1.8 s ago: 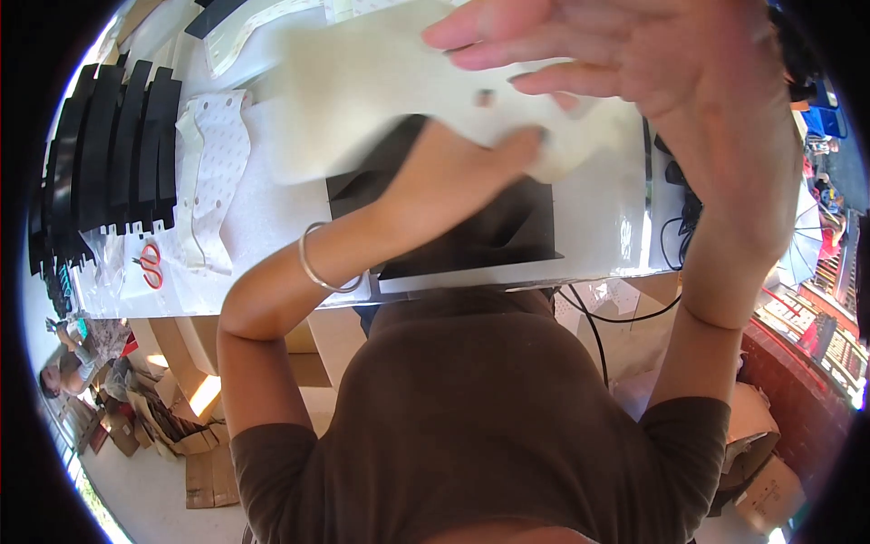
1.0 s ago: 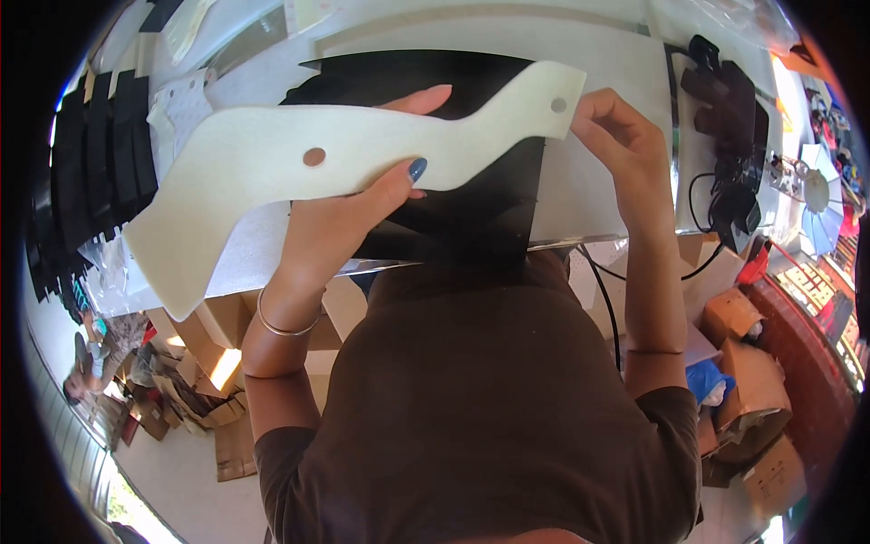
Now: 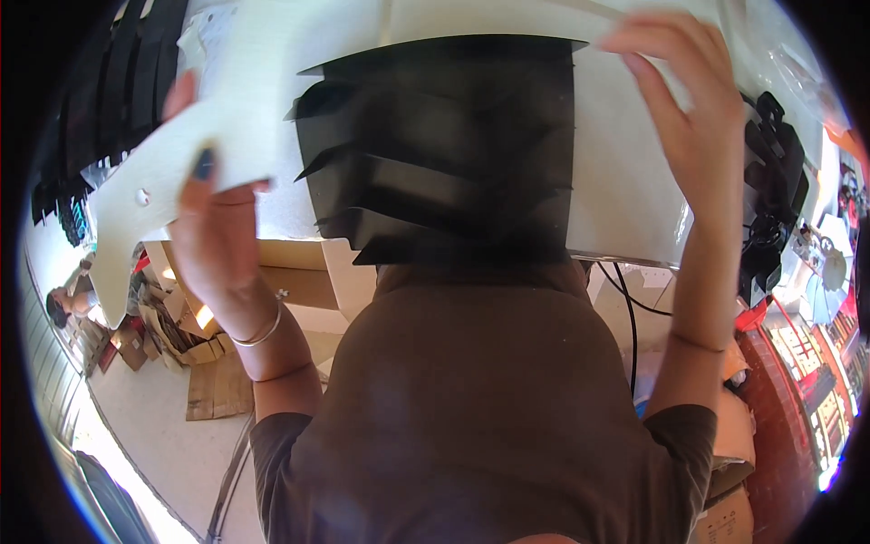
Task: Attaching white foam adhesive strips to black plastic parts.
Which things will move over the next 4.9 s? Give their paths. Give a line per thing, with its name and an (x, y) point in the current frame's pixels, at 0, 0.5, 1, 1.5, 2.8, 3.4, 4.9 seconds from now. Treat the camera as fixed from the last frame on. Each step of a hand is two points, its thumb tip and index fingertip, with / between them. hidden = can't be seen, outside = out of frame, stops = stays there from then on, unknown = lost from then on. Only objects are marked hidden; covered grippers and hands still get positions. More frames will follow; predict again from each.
white foam strip with two holes: (190, 156) (141, 270) (256, 176) (380, 82) (135, 268) (321, 157) (326, 202)
black ribbed plastic part: (442, 152) (366, 156) (441, 166) (466, 143) (363, 137) (450, 165) (450, 165)
left hand: (191, 160)/(186, 93) (153, 300)/(121, 231) (303, 170)/(306, 105) (464, 88)/(478, 58) (138, 269)/(118, 204) (390, 150)/(399, 114) (365, 192)/(358, 159)
right hand: (627, 49)/(620, 41) (491, 85)/(494, 81) (499, 203)/(506, 192) (609, 68)/(605, 67) (420, 110)/(406, 115) (590, 91)/(591, 82) (602, 75)/(594, 56)

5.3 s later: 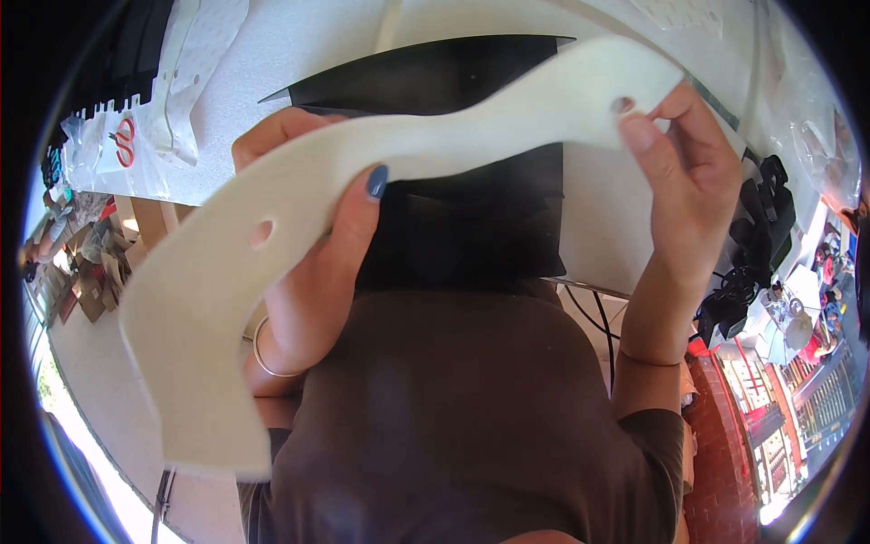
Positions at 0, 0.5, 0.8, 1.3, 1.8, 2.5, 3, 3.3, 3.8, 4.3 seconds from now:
white foam strip with two holes: (313, 184) (318, 188) (330, 185) (380, 170) (389, 168) (396, 165) (395, 166) (399, 160) (404, 160) (410, 155)
left hand: (370, 174)/(352, 131) (377, 209)/(370, 167) (381, 196)/(365, 154) (389, 184)/(392, 151) (407, 179)/(399, 153) (418, 176)/(400, 161) (417, 184)/(396, 173) (422, 174)/(404, 166) (428, 179)/(403, 163) (429, 177)/(404, 151)
right hand: (600, 135)/(623, 135) (668, 88)/(648, 76) (593, 104)/(597, 95) (566, 120)/(581, 116) (561, 118)/(577, 115) (562, 119)/(576, 116) (559, 120)/(574, 117) (567, 113)/(587, 108) (561, 99)/(565, 97) (499, 181)/(496, 160)

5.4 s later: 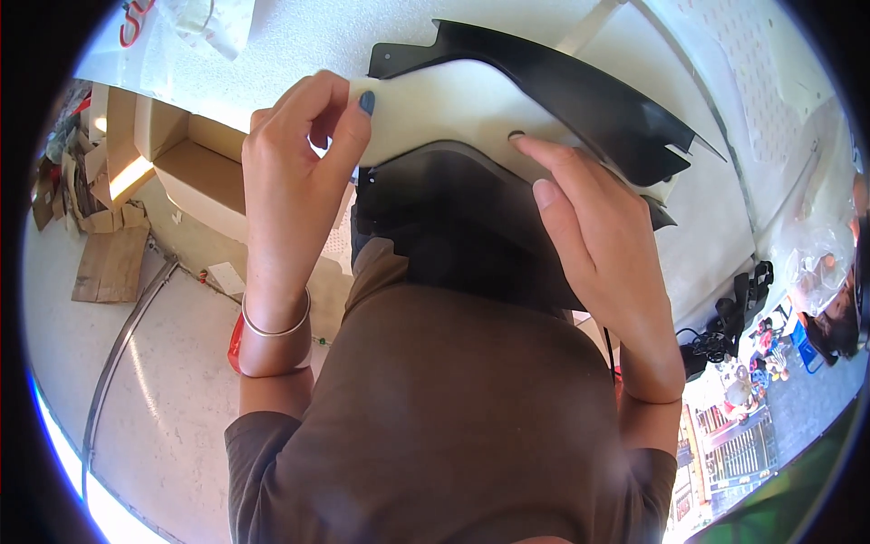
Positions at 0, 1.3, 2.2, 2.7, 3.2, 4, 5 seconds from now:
white foam strip with two holes: (492, 120) (503, 137) (485, 111) (530, 128) (638, 243) (649, 193) (583, 210)
black ribbed plastic part: (503, 163) (494, 163) (488, 168) (521, 157) (596, 172) (624, 124) (573, 165)
partly used backing sheet of foam strips: hidden hidden hidden hidden hidden (765, 63) (738, 14)
left hand: (364, 102)/(345, 116) (387, 148)/(446, 112) (382, 160)/(371, 81) (234, 140)/(244, 77) (502, 47)/outside (505, 194)/(546, 142) unknown
right hand: (540, 189)/(533, 154) (452, 170)/(472, 97) (383, 185)/(425, 102) (575, 119)/(598, 111) (652, 318)/(619, 308) (539, 160)/(575, 145) (789, 90)/(798, 120)

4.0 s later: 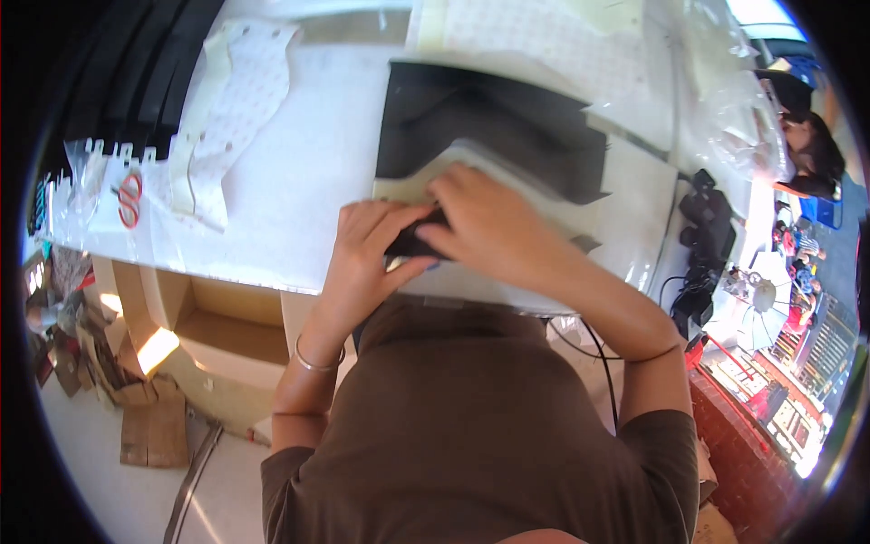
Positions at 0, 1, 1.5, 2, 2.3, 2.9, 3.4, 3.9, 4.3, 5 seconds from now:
white foam strip with two holes: (523, 197) (483, 241) (483, 241) (483, 241) (483, 241) (483, 241) (483, 241) (485, 242) (428, 259) (465, 272)
black ribbed plastic part: (489, 160) (470, 214) (470, 214) (470, 214) (470, 214) (470, 214) (470, 214) (467, 228) (423, 235) (420, 232)
white foam strip with two holes: hidden hidden (426, 39) (418, 34) (420, 40) (743, 16) (366, 20) (311, 109) (299, 167) (364, 191)
partly used backing sheet of foam strips: (530, 30) outside (600, 39) (614, 107) stops
backing sheet of foam strips: hidden hidden outside outside outside (452, 61) stops
left hand: (419, 260)/(417, 212) outside outside (307, 55)/(311, 65) (309, 59)/(328, 62) (266, 84)/(253, 82) (461, 76)/(466, 53) (385, 156)/(390, 112) (378, 200)/(369, 143) (457, 231)/(453, 177)
right hand: (425, 226)/(449, 201) (620, 15)/(648, 31) (668, 30)/(683, 37) (321, 66)/(341, 60) (319, 68)/(343, 62) unknown

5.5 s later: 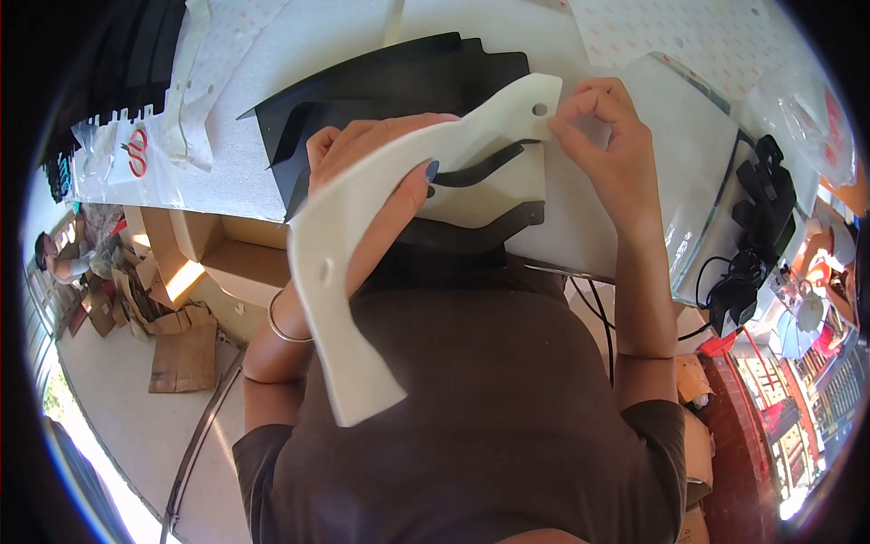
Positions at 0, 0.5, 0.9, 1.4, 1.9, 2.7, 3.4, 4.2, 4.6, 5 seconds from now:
white foam strip with two holes: (374, 174) (368, 176) (368, 175) (369, 173) (375, 171) (397, 209) (390, 209) (414, 243) (407, 258) (384, 216)
left hand: (421, 166)/(445, 136) (414, 169)/(432, 144) (418, 171)/(434, 145) (419, 175)/(431, 141) (422, 171)/(431, 133) (427, 181)/(447, 150) (421, 179)/(447, 146) (440, 200)/(458, 168) (440, 215)/(462, 188) (419, 175)/(441, 154)
right hand: (555, 128)/(563, 125) (542, 135)/(552, 126) (542, 136)/(551, 127) (540, 137)/(553, 129) (559, 119)/(559, 107) (532, 152)/(545, 141) (541, 147)/(551, 137) (549, 141)/(563, 130) (547, 141)/(559, 129) (549, 127)/(558, 123)

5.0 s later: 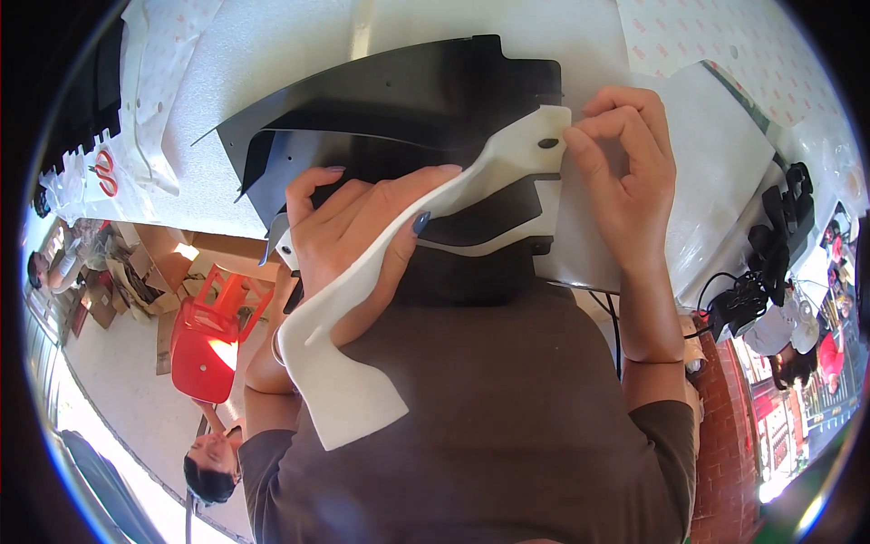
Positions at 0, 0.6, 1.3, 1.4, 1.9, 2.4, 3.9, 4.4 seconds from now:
white foam strip with two holes: (374, 258) (352, 245) (352, 247) (351, 247) (353, 243) (371, 278) (299, 226) (287, 231)
left hand: (411, 208)/(437, 179) (402, 212)/(420, 174) (399, 212)/(415, 174) (399, 215)/(414, 177) (408, 212)/(424, 173) (407, 218)/(449, 177) (388, 220)/(404, 161) (363, 216)/(383, 169)
right hand: (568, 137)/(581, 136) (573, 137)/(583, 128) (568, 173)/(566, 144) (571, 175)/(572, 146) (564, 144)/(566, 126) (554, 104)/(540, 83) (603, 161)/(602, 160) (576, 169)/(586, 150)

